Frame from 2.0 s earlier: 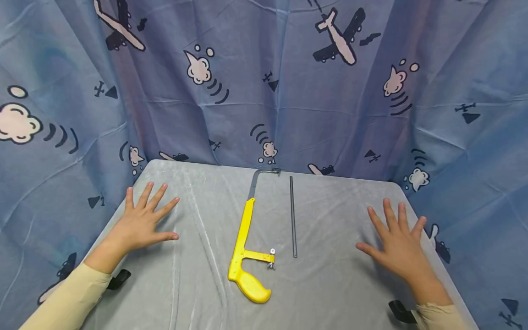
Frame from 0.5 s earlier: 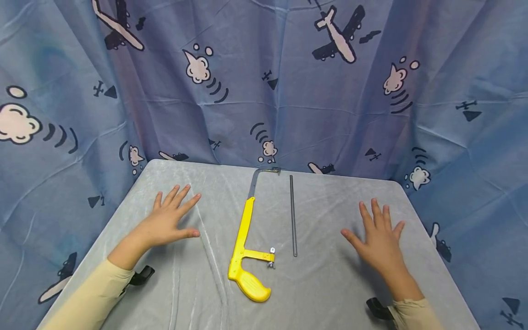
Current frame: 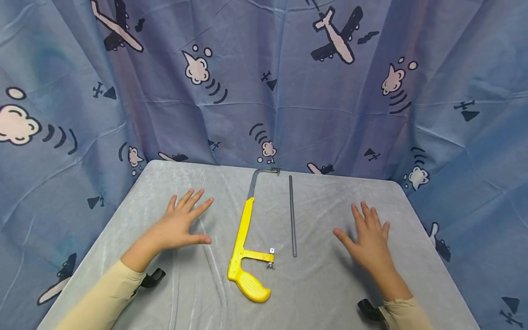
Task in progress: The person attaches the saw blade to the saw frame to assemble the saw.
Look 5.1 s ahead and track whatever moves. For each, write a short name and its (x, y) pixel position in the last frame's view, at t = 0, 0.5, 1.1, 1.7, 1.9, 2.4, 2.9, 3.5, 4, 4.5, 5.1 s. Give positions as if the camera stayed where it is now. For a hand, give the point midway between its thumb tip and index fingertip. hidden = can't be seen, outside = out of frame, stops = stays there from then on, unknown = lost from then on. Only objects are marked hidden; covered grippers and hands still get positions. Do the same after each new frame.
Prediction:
left hand: (222, 219) (233, 224) (251, 236) (263, 242) (267, 243) (273, 248) (274, 251) stops
right hand: (352, 217) (345, 218) (336, 219) (328, 218) (326, 217) (317, 215) (309, 213) (305, 213) stops

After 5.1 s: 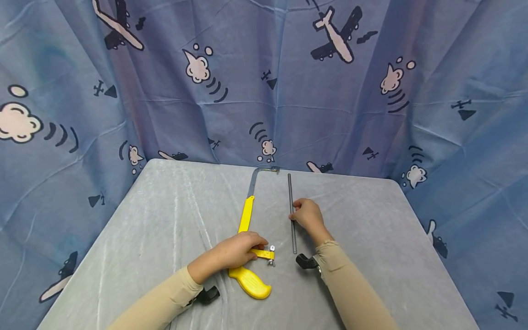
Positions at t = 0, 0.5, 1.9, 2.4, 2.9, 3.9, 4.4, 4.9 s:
thin metal saw blade: (292, 213) (290, 212) (283, 209) (279, 208) stops
right hand: (300, 210) (299, 209) (291, 204) (288, 205) stops

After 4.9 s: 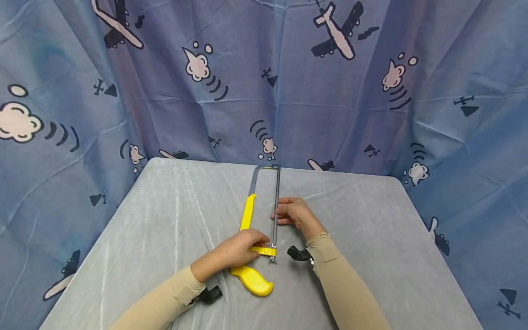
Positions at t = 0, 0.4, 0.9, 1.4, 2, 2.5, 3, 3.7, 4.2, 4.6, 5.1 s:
right hand: (286, 205) (286, 205) (286, 204) (286, 204) (287, 204) (285, 205) (287, 204) (287, 205) (286, 205) (286, 209) (288, 218)

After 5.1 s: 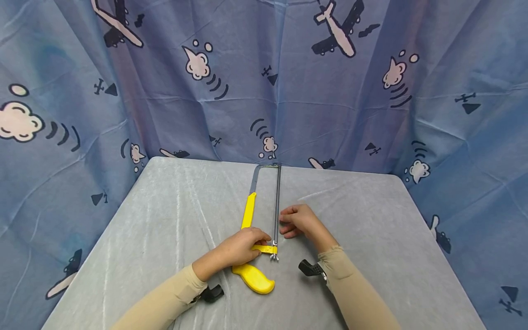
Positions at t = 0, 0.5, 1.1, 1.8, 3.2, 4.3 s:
right hand: (289, 216) (289, 229) (285, 232) (286, 235) (284, 261) (287, 260)

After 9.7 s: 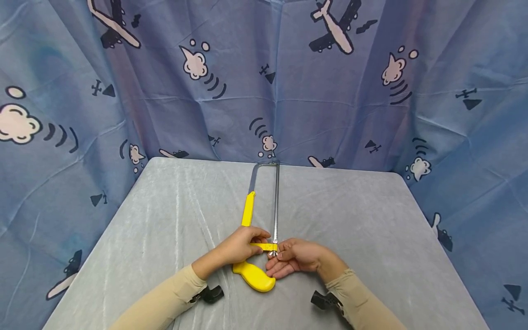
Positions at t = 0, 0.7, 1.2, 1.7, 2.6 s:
right hand: (283, 258) (282, 257) (282, 259) (286, 259) (290, 241)

